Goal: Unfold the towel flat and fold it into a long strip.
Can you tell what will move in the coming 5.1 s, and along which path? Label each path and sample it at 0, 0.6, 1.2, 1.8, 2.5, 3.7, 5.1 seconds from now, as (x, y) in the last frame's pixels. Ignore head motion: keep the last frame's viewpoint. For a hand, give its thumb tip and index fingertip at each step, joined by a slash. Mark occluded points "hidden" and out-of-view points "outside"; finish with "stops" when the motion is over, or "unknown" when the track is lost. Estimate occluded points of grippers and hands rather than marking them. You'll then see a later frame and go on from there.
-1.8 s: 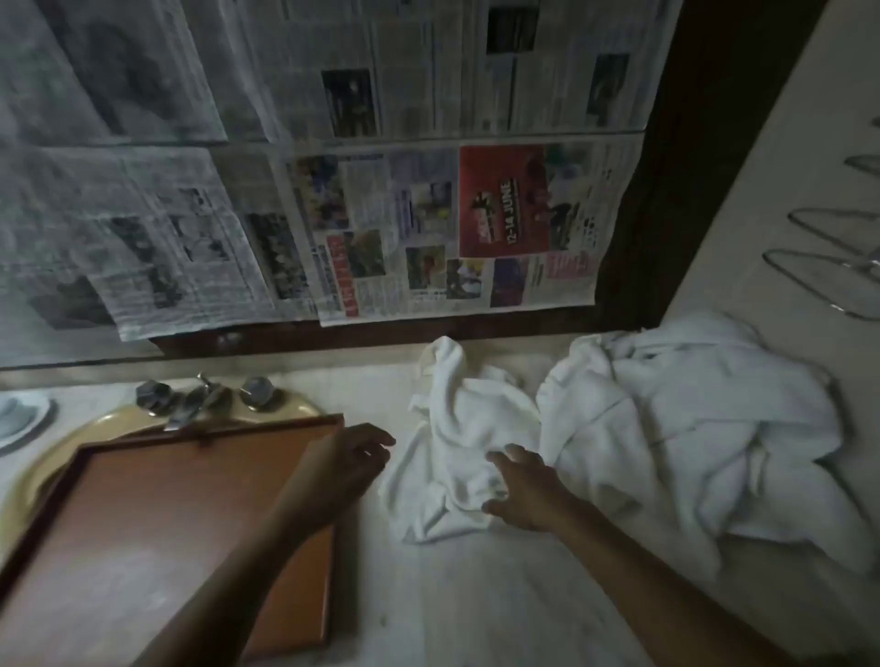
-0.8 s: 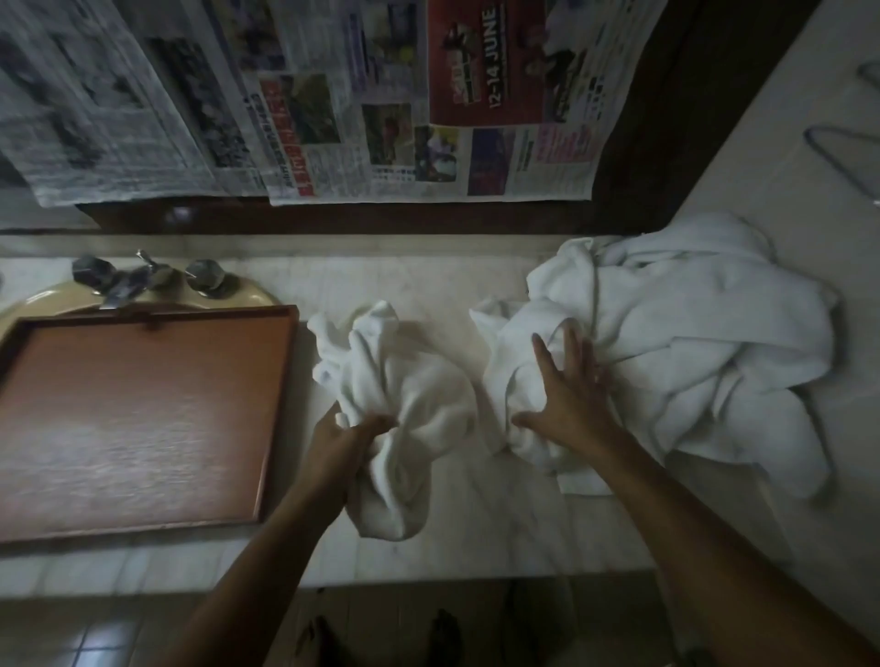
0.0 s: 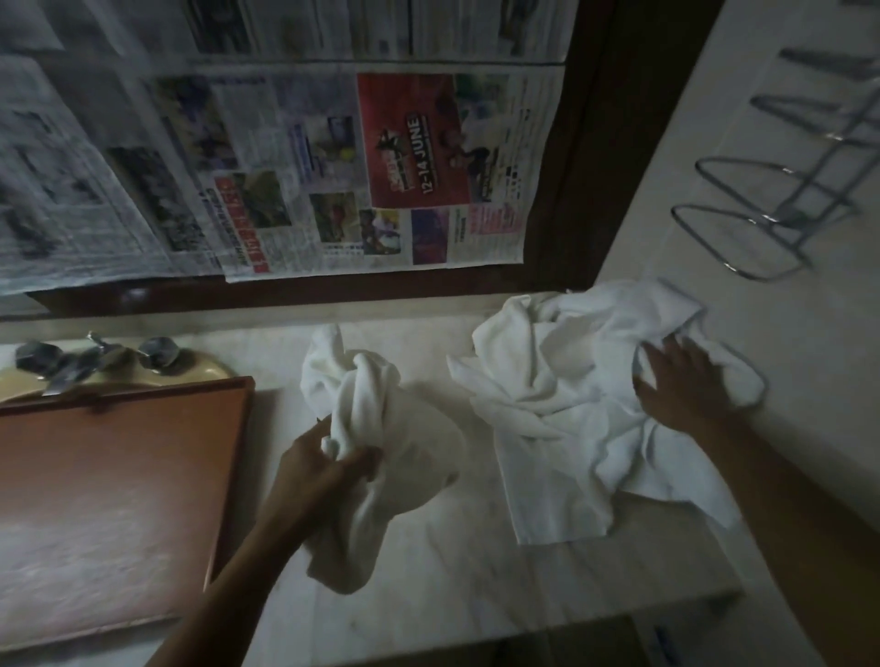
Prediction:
white hand towel with small tag: (374, 447) (422, 493) (423, 581) (359, 635) (294, 656) (313, 649) (442, 595)
pile of crumpled white towels: (612, 399) (613, 433) stops
left hand: (375, 454)/(369, 438) (414, 523)/(413, 476) (275, 631)/(256, 596) (79, 604)/(105, 610) (98, 614)/(129, 583) outside (140, 627)/(146, 646)
right hand: (632, 387)/(650, 368) (453, 420)/(442, 466) (467, 533)/(432, 524) (422, 641)/(466, 551) outside outside/(253, 635) (601, 537)/(611, 527)

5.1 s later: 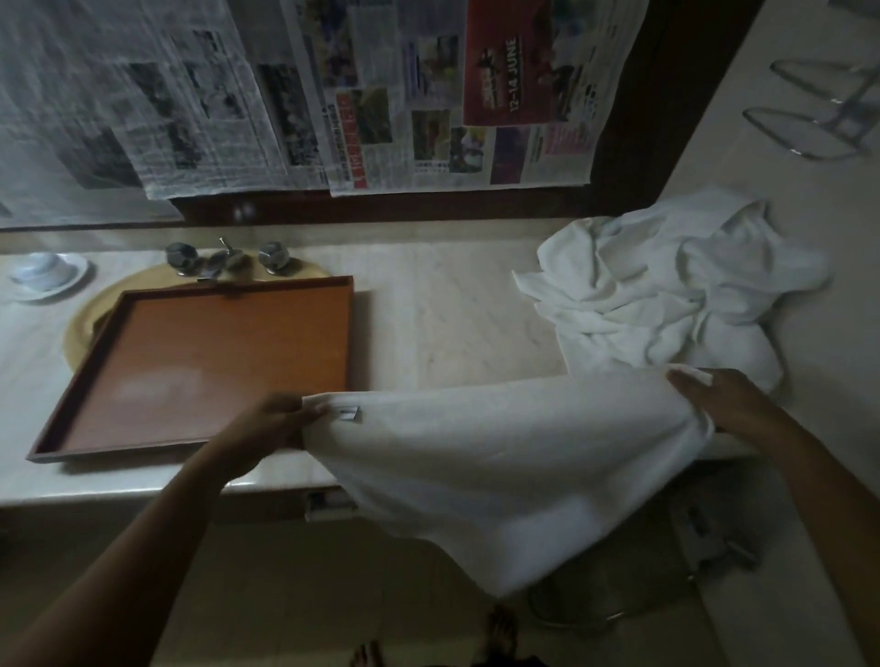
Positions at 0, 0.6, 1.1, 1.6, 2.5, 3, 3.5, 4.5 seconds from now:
white hand towel with small tag: (509, 461) (499, 370) (489, 321) (487, 353) (488, 379) stops
right hand: (666, 368)/(670, 373) (660, 212)/(662, 224) (591, 169)/(598, 177) (561, 230)/(575, 233) (504, 275)/(509, 259) (514, 319)/(518, 298) (539, 369)/(541, 352) (496, 398)/(497, 372)

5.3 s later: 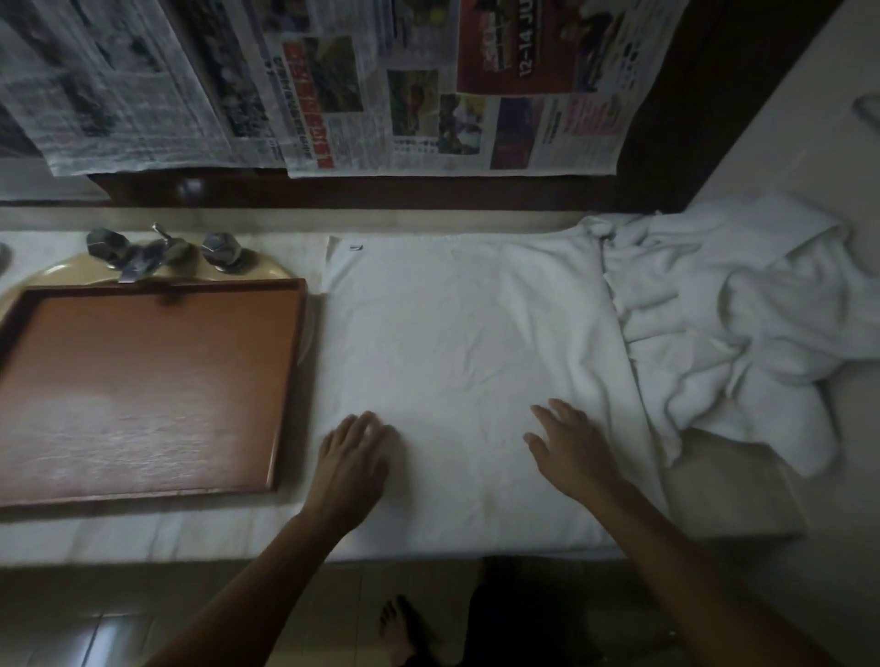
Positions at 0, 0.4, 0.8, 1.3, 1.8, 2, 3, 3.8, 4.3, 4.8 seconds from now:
white hand towel with small tag: (474, 392) (474, 392) (440, 405) (444, 403) (441, 391) (441, 379) (423, 391) (417, 399) (420, 392) (415, 409)
left hand: (384, 459)/(383, 433) (486, 363)/(484, 345) (591, 347)/(586, 331) (628, 366)/(621, 365) (535, 334)/(535, 343) (433, 319)/(445, 327) (329, 378)/(327, 392) (345, 449)/(340, 462) (357, 482)/(346, 511) (329, 579)/(341, 562)
right hand: (528, 434)/(536, 406) (578, 287)/(577, 271) (577, 238)/(591, 242) (578, 197)/(574, 203) (509, 176)/(508, 176) (442, 176)/(441, 175) (453, 305)/(478, 296) (455, 354)/(476, 356) (454, 526)/(458, 480) (480, 658)/(462, 640)

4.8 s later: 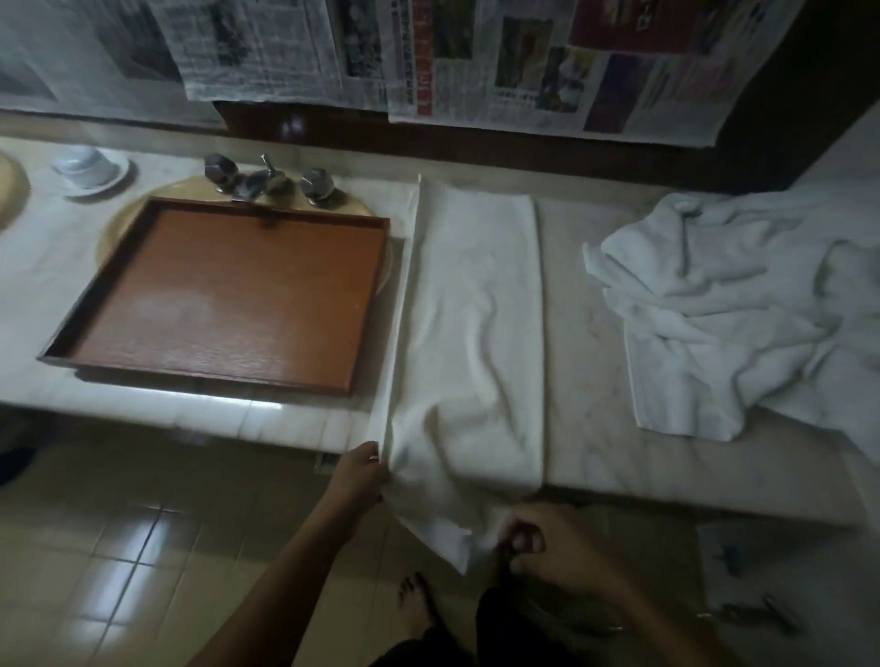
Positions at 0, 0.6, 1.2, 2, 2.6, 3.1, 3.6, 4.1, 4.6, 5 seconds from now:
white hand towel with small tag: (467, 364) (467, 362) (471, 359) (481, 325) (490, 294) (483, 287) (481, 281) (485, 279) (499, 252) (499, 259)
left hand: (391, 479)/(401, 468) (407, 400)/(409, 415) (404, 387)/(401, 399) (417, 301)/(415, 316) (422, 255)/(417, 277) (418, 260)/(417, 268) (415, 241)/(413, 242) (414, 227)/(407, 228) (442, 214)/(439, 197) (464, 210)/(461, 189)
right hand: (521, 569)/(507, 550) (533, 402)/(549, 426) (532, 386)/(556, 407) (529, 298)/(553, 315) (532, 249)/(547, 272) (532, 243)/(547, 261) (535, 247)/(546, 245) (535, 221)/(546, 240) (560, 225)/(566, 215) (538, 219)/(551, 197)

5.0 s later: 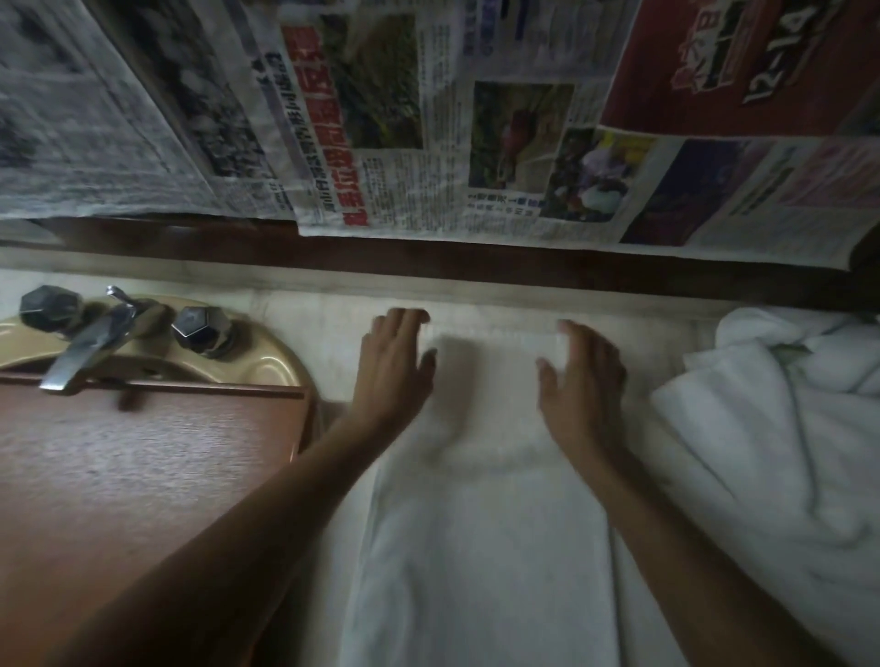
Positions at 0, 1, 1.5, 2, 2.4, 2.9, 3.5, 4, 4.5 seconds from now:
white hand towel with small tag: (484, 495) (484, 495) (491, 630) (491, 612) (489, 593) (490, 550) (483, 533) (480, 551) (480, 551)
left hand: (432, 354)/(425, 322) (408, 419)/(400, 381) (388, 549)/(371, 578) (392, 576)/(365, 541) (456, 518)/(443, 456) (461, 468)/(457, 416) (468, 456)/(464, 404) (433, 529)/(427, 472) (413, 638)/(406, 566)
right hand: (546, 364)/(565, 329) (568, 484)/(594, 439) (581, 564)/(613, 574) (607, 581)/(626, 529) (529, 512)/(539, 462) (544, 455)/(557, 413) (521, 449)/(532, 404) (539, 537)/(543, 483) (577, 607)/(584, 543)

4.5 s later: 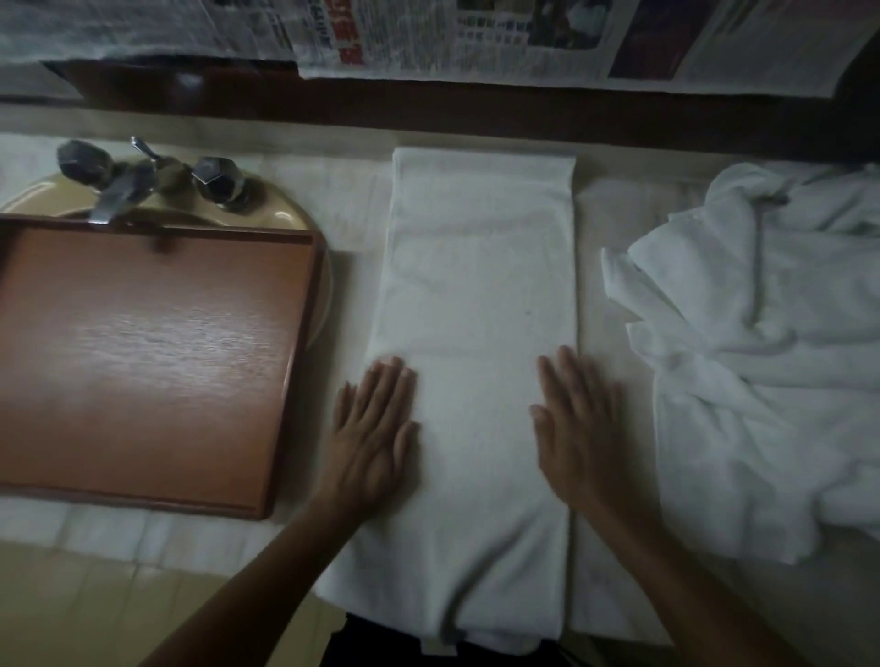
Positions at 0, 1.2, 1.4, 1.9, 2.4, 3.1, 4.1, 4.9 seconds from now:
white hand towel with small tag: (470, 392) (468, 383) (465, 395) (462, 417) (461, 404) (461, 431) (465, 399) (465, 399)
left hand: (407, 423)/(402, 374) (359, 636)/(364, 609) (357, 650)/(358, 630) outside/(348, 614) (327, 630)/(327, 633) (305, 632)/(318, 648) (335, 562)/(328, 568) (356, 525)/(354, 537)
right hand: (541, 407)/(553, 364) (514, 620)/(513, 618) (514, 648)/(509, 628) outside (521, 636)/(531, 663) (562, 642)/(552, 654) (557, 551)/(563, 556) (551, 514)/(572, 505)

